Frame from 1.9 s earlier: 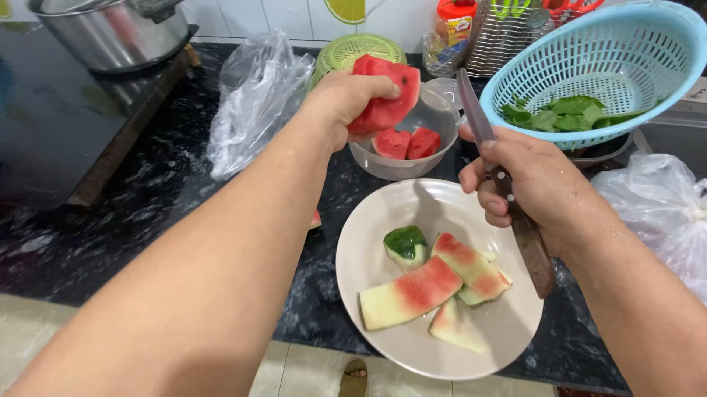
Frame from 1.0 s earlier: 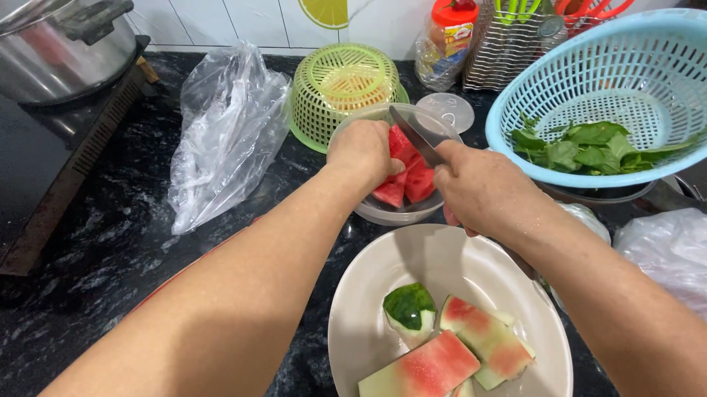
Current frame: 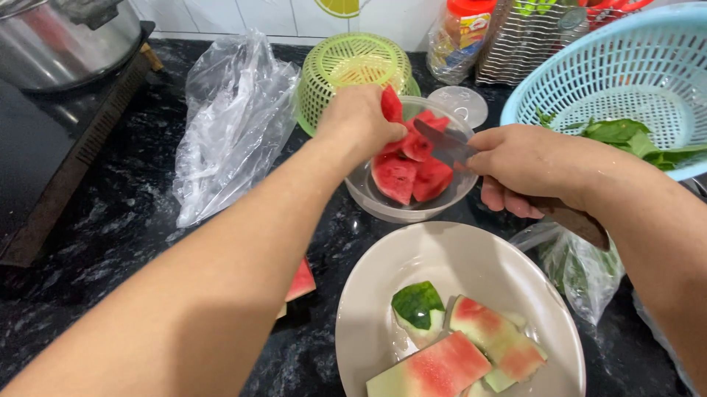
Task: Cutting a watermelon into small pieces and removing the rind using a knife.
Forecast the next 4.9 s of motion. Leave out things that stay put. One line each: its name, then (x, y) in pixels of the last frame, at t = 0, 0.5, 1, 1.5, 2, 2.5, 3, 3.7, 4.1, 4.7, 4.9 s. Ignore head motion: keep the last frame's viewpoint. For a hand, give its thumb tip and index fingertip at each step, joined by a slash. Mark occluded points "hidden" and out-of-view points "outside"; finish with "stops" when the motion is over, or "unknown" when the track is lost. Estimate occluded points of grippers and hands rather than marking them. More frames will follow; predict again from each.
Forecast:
wooden-handled knife: (486, 168) (502, 196) (483, 216) (531, 248) (520, 250) (482, 196) (478, 199) (477, 189) (467, 204) (481, 205) (493, 195)
peeled watermelon chunk: (392, 114) (387, 134) (376, 127) (376, 127) hidden hidden hidden hidden hidden hidden hidden
clear plastic bowl: (411, 161) (411, 161) (411, 161) (411, 161) (411, 161) (405, 168) (401, 166) (397, 174) (385, 181) stops
left hand: (403, 135)/(385, 116) (386, 111)/(346, 108) (344, 140)/(367, 99) (361, 128)/(353, 116) (392, 153)/(390, 159) (404, 197)/(401, 177) (401, 184)/(397, 179) (395, 180)/(390, 170) (405, 212)/(386, 211) (380, 188)/(378, 196) (376, 188)/(378, 194)
right hand: (467, 162)/(465, 178) (486, 185)/(477, 201) (463, 218)/(456, 220) (507, 248)/(498, 247) (506, 239)/(479, 217) (466, 184)/(466, 206) (462, 187)/(440, 184) (455, 183)/(437, 183) (444, 197)/(423, 193) (455, 193)/(430, 182) (469, 187)/(444, 178)

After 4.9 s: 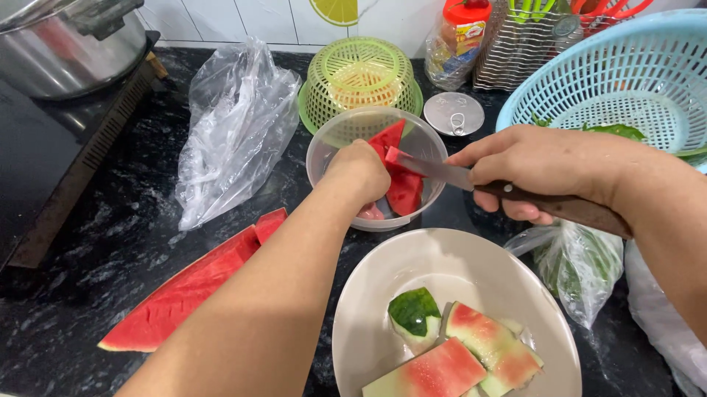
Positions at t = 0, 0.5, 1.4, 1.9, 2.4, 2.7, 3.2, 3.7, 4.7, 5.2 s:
wooden-handled knife: (499, 187) (467, 203) (542, 204) (497, 225) (462, 315) (476, 345) (463, 326) (445, 318) (540, 271) (556, 276)
small watermelon slice: (271, 224) (271, 224) (271, 224) (271, 224) (271, 224) (271, 224) (270, 239) (284, 214) (416, 191) (460, 209)
left hand: (371, 182)/(373, 189) (369, 175)/(365, 152) (383, 123)/(399, 96) (287, 132)/(286, 110) (254, 179)/(214, 171) (291, 165)/(236, 163) (279, 200)/(264, 186) (285, 172)/(288, 167) (365, 145)/(385, 137) (397, 160)/(412, 155)
right hand: (472, 179)/(444, 170) (444, 190)/(414, 176) (519, 184)/(485, 160) (474, 231)/(455, 201) (443, 327)/(428, 271) (449, 344)/(437, 298) (444, 327)/(428, 278) (430, 319)/(419, 278) (552, 287)/(543, 161) (579, 301)/(565, 176)

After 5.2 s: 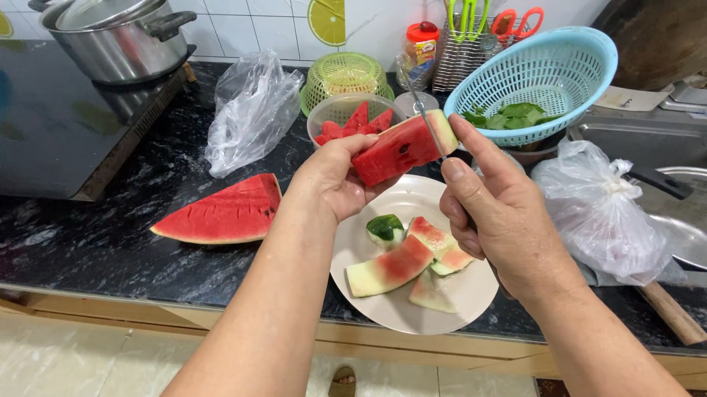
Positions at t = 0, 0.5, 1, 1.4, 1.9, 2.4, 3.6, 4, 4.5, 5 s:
wooden-handled knife: (449, 168) (448, 160) (442, 178) (442, 168) (440, 175) (441, 180) (449, 188) (449, 188) (444, 215) (477, 197)
small watermelon slice: (404, 148) (399, 143) (389, 144) (391, 146) (384, 148) (378, 160) (389, 170) (374, 163) (350, 136) (363, 136)
curved watermelon rind strip: hidden hidden hidden hidden hidden hidden (417, 176) (430, 156) (403, 220) (388, 206)
left hand: (371, 133)/(382, 134) (371, 123)/(385, 117) (374, 122)/(392, 118) (376, 119)/(403, 114) (374, 117)/(401, 112) (371, 131)/(395, 121) (384, 133)/(416, 120) (378, 132)/(403, 134) (343, 117)/(355, 117) (347, 127)/(348, 117)
right hand: (450, 166)/(453, 121) (449, 163)/(444, 115) (435, 197)/(449, 123) (446, 190)/(445, 121) (442, 186)/(436, 121) (439, 185)/(426, 131) (447, 182)/(429, 139) (438, 171)/(417, 142) (459, 232)/(439, 195) (497, 205)/(469, 190)

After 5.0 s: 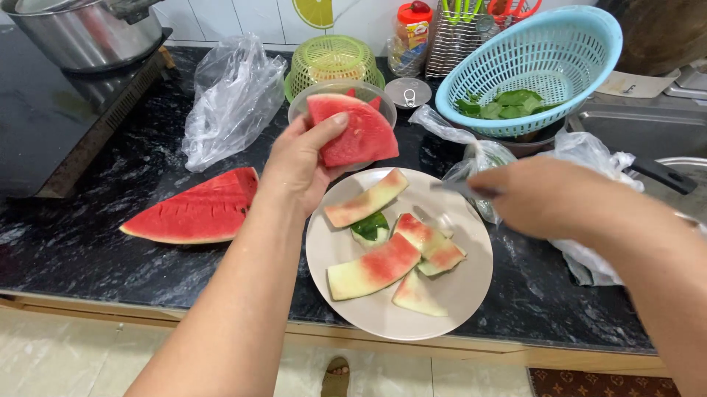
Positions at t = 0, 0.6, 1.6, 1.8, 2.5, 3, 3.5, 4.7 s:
wooden-handled knife: (481, 192) (402, 135) (439, 155) (445, 162) (448, 197) (454, 202) (422, 202) (394, 126)
small watermelon slice: (353, 131) (366, 107) (385, 109) (384, 113) (365, 139) (359, 135) (376, 128) (317, 128)
left hand: (341, 116)/(342, 105) (393, 117)/(365, 88) (408, 122)/(386, 82) (408, 124)/(387, 86) (380, 148)/(355, 107) (334, 116)/(337, 113) (344, 116)/(345, 115) (300, 110)/(312, 112)
right hand: (502, 201)/(472, 184) (393, 144)/(387, 96) (425, 119)/(405, 105) (428, 123)/(407, 108) (436, 204)/(419, 165) (448, 182)/(430, 173) (402, 169)/(428, 116) (377, 101)/(366, 83)

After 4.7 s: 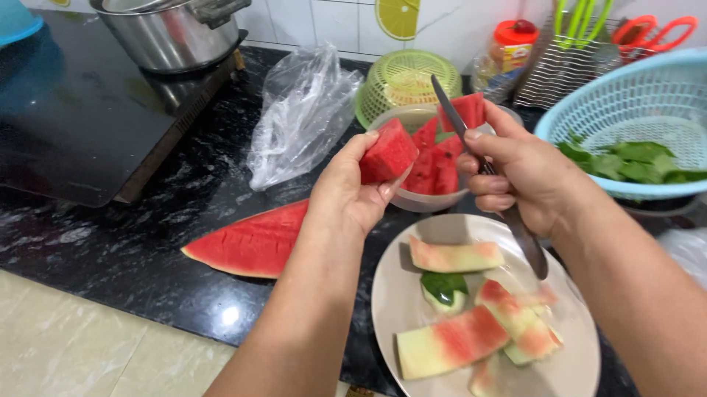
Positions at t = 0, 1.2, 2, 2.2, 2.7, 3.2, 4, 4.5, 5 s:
wooden-handled knife: (484, 165) (493, 208) (465, 211) (468, 207) (453, 186) (467, 191) (496, 210) (527, 208) (550, 230)
small watermelon slice: (388, 152) (439, 145) (422, 157) (416, 169) (349, 164) (394, 147) (430, 149) (405, 129) (411, 170)
left hand: (374, 132)/(384, 133) (408, 126)/(413, 126) (394, 135)/(408, 137) (400, 142)/(411, 142) (330, 152)/(348, 151) (377, 128)/(397, 136) (401, 121)/(422, 126) (393, 94)/(395, 112) (430, 157)/(436, 144)
right hand: (469, 136)/(456, 112) (491, 191)/(476, 143) (455, 188)/(458, 134) (453, 177)/(454, 138) (427, 152)/(415, 149) (458, 163)/(434, 124) (492, 182)/(461, 139) (528, 173)/(492, 168) (551, 191)/(516, 177)

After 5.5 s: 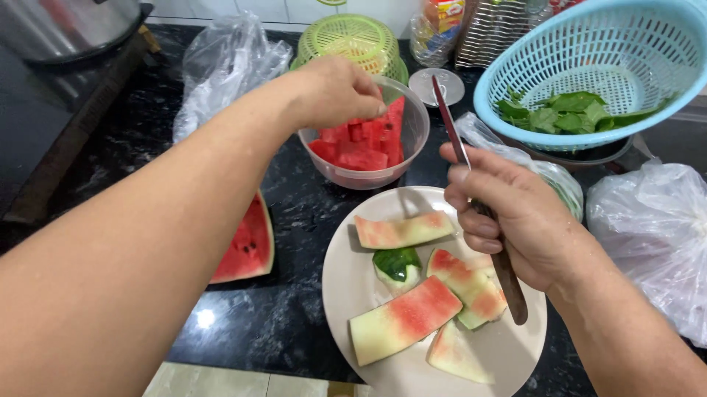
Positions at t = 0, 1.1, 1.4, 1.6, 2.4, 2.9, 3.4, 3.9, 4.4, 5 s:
wooden-handled knife: (477, 198) (445, 237) (387, 239) (372, 258) (304, 309) (361, 312) (505, 333) (551, 276) (488, 264) (475, 260)
large watermelon wedge: (245, 243) (245, 243) (245, 243) (218, 244) (213, 253) (244, 247) (401, 255) (415, 244) stops
left hand: (377, 118)/(374, 111) (313, 167)/(290, 109) (264, 253)/(232, 148) (252, 272)/(222, 166) (225, 257)/(195, 202) (263, 245)/(261, 197) (396, 254)/(390, 219) (411, 283)/(395, 176) (394, 284)/(400, 179) (394, 283)/(402, 175)
right hand: (461, 176)/(442, 153) (426, 227)/(409, 199) (374, 255)/(362, 224) (360, 265)/(347, 238) (298, 309)/(285, 302) (350, 307)/(341, 294) (494, 327)/(477, 321) (556, 305)/(546, 260) (483, 275)/(491, 243) (474, 274)/(483, 260)

